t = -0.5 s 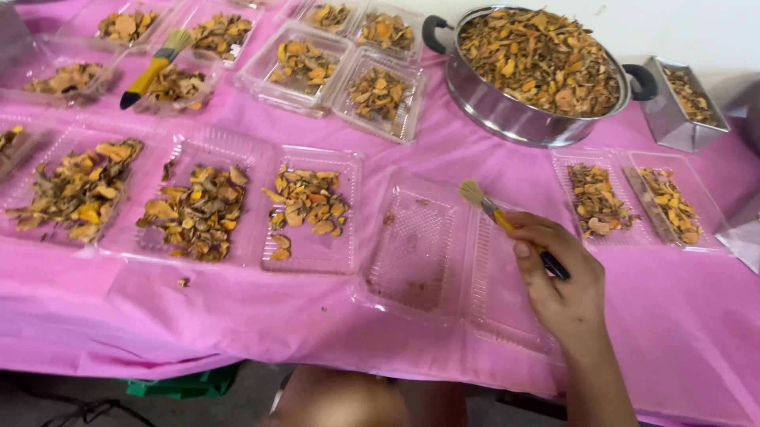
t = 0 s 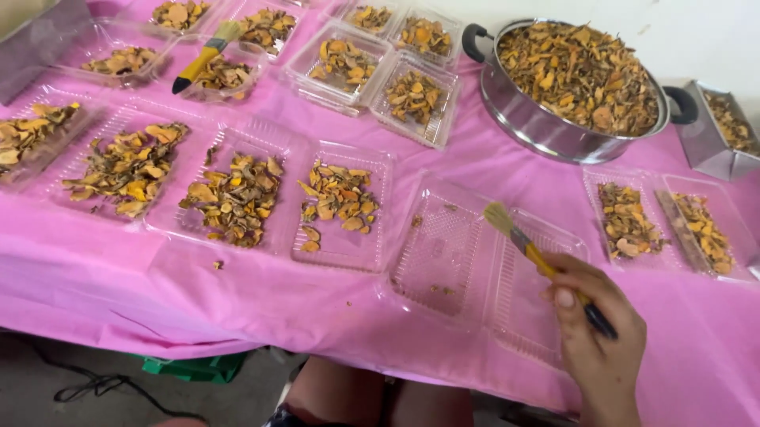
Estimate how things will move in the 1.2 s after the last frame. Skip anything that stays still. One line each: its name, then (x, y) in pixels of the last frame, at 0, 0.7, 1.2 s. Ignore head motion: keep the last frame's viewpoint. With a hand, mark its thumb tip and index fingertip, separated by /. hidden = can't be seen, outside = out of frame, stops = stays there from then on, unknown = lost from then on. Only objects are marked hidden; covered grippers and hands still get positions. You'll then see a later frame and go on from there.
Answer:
yellow-handled paintbrush: (546, 267) (503, 272) (510, 249)
empty clear plastic clamshell container: (488, 270) (516, 245) (521, 227)
left hand: (389, 418)/(380, 405) (433, 277)/(433, 284) (348, 270)/(340, 253)
right hand: (560, 290)/(543, 291) (505, 307)/(500, 289) (496, 298)/(491, 277)

